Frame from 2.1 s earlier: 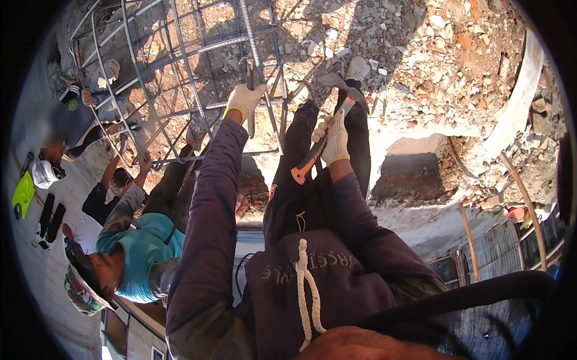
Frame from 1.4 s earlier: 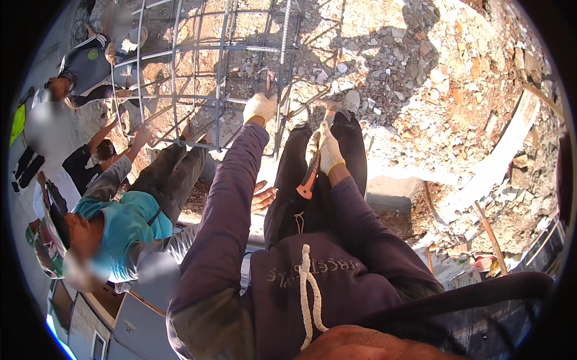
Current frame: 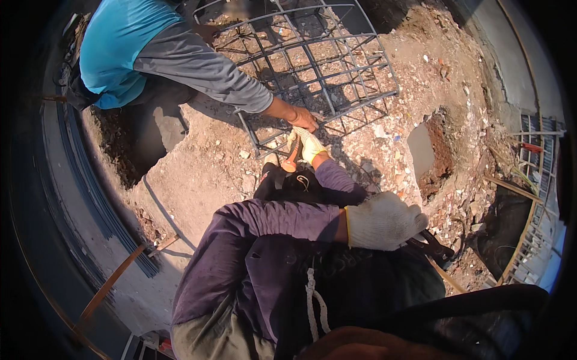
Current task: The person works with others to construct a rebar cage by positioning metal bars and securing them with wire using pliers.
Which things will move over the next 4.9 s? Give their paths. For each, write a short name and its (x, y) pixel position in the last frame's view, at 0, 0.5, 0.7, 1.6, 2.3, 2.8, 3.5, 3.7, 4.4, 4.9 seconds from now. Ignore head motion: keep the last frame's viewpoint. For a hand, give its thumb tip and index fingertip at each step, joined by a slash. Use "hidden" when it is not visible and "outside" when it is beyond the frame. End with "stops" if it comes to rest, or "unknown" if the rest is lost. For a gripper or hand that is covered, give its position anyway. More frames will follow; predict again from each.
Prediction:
red pincer pliers with dark grips: (426, 245) (447, 253) (429, 194) (437, 124) (450, 97) (447, 63) (430, 12) (422, 10) outside outside
left hand: (406, 237)/(414, 222) (431, 240)/(436, 225) (410, 200)/(413, 182) (436, 116)/(428, 103) (451, 75)/(449, 73) (419, 27)/(410, 26) (431, 10)/(421, 8) (433, 12)/(420, 10) outside outside
right hand: (306, 114)/(295, 117) (343, 139)/(336, 141) (385, 169)/(379, 166) (424, 133)/(424, 127) (454, 109)/(452, 96) (454, 68)/(446, 64) (439, 19)/(432, 16) (433, 16)/(425, 12) outside outside

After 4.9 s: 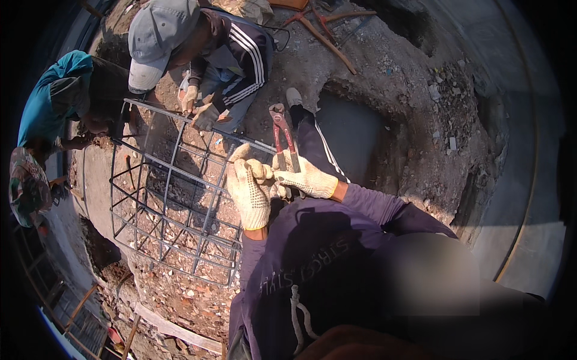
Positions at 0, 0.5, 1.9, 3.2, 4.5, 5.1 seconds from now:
red pincer pliers with dark grips: (285, 141) (302, 17) outside hidden outside outside
thin tie wire strand: (268, 180) (294, 30) outside hidden (187, 4) hidden
left hand: (241, 156)/(249, 143) (267, 16)/(268, 21) outside (124, 12)/(124, 12) (191, 14)/(196, 15) (184, 20)/(186, 21)
right hand: (279, 175)/(278, 168) (304, 40)/(295, 38) outside outside (181, 39)/(181, 40) (163, 30)/(164, 30)

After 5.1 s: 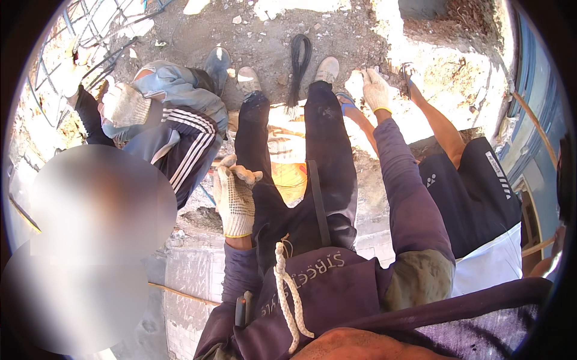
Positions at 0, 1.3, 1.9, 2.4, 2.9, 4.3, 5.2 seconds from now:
left hand: (222, 169)/(234, 157) (212, 161)/(221, 149) (216, 163)/(225, 151) (216, 166)/(225, 152) (214, 167)/(224, 154) (184, 302)/(191, 281) unknown
right hand: (365, 72)/(366, 70) (314, 40)/(317, 41) (315, 41)/(316, 40) (315, 41)/(315, 40) (307, 50)/(310, 50) (440, 188)/(441, 150) unknown

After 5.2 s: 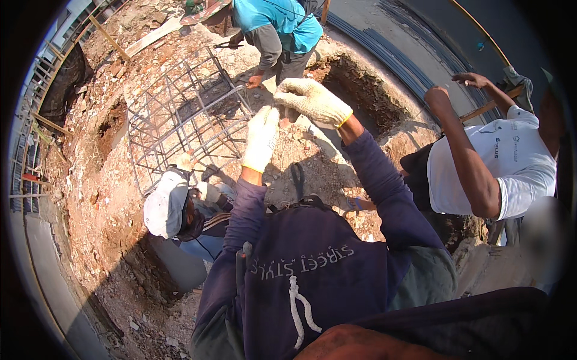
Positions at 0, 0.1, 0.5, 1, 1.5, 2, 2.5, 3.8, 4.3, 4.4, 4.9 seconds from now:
thin tie wire strand: (275, 105) (272, 106) (263, 118) (278, 121) (271, 117) (237, 91) (243, 171) (203, 138) (218, 140) (227, 136) (222, 144)
left hand: (273, 111)/(276, 114) (273, 112)/(278, 115) (269, 123)/(273, 127) (286, 131)/(290, 132) (275, 138)/(279, 130) (235, 102)/(243, 102) (187, 175)/(189, 179) (182, 142)/(187, 136) (195, 144)/(202, 141) (204, 136)/(210, 135) (210, 138)/(208, 144)
right hand: (279, 99)/(280, 103) (279, 105)/(277, 102) (271, 115)/(267, 112) (285, 120)/(276, 117) (277, 114)/(270, 111) (244, 100)/(233, 97) (288, 166)/(282, 162) (204, 134)/(208, 133) (225, 136)/(225, 138) (238, 134)/(239, 136) (232, 143)/(229, 142)

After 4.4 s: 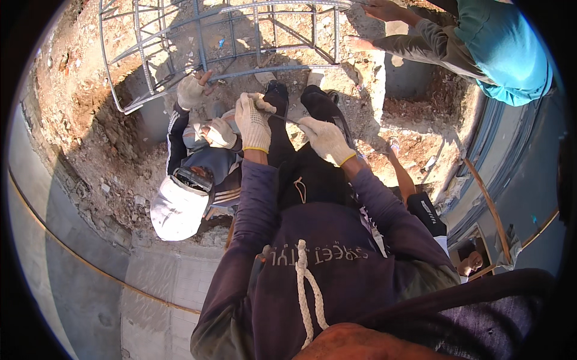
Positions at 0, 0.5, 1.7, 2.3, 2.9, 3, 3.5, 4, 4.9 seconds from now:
thin tie wire strand: (285, 119) (264, 77) (264, 76) (264, 74) (268, 78) (268, 74) stops
left hand: (243, 96)/(254, 94) (248, 63)/(241, 62) (262, 79)/(262, 82) (264, 80)/(267, 82) (267, 80)/(270, 85) (269, 81)/(271, 84) (267, 81)/(271, 79) (271, 83)/(276, 83) (272, 80)/(276, 79)
right hand: (303, 129)/(302, 124) (279, 80)/(276, 72) (269, 83)/(267, 81) (263, 91)/(265, 82) (272, 74)/(274, 83) (270, 72)/(276, 81) (264, 74)/(276, 77) stops

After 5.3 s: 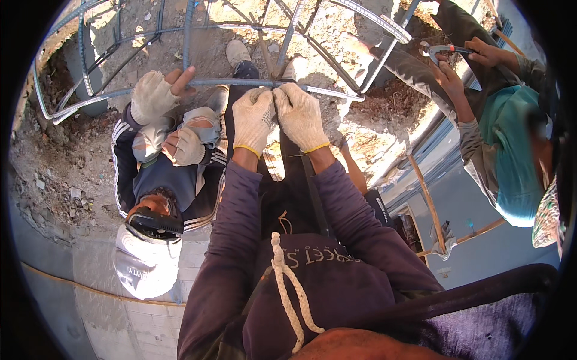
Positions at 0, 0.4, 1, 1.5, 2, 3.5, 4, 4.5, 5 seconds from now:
red pincer pliers with dark grips: (264, 289) (264, 289) (264, 289) (264, 289) (264, 289) (318, 321) (381, 171) (343, 175) (293, 134)
left hand: (269, 90)/(273, 91) (286, 91)/(273, 88) (300, 128)/(295, 119) (268, 84)/(278, 94) (278, 99)/(271, 98) (249, 312)/(176, 176) (315, 242)/(315, 212) (327, 186)/(338, 183) (292, 142)/(293, 137)
right hand: (278, 91)/(282, 95) (263, 105)/(266, 94) (290, 102)/(286, 106) (295, 103)/(295, 109) (245, 127)/(246, 122) (338, 339)/(325, 343) (409, 211)/(406, 187) (388, 228)/(373, 192) (322, 165)/(327, 154)

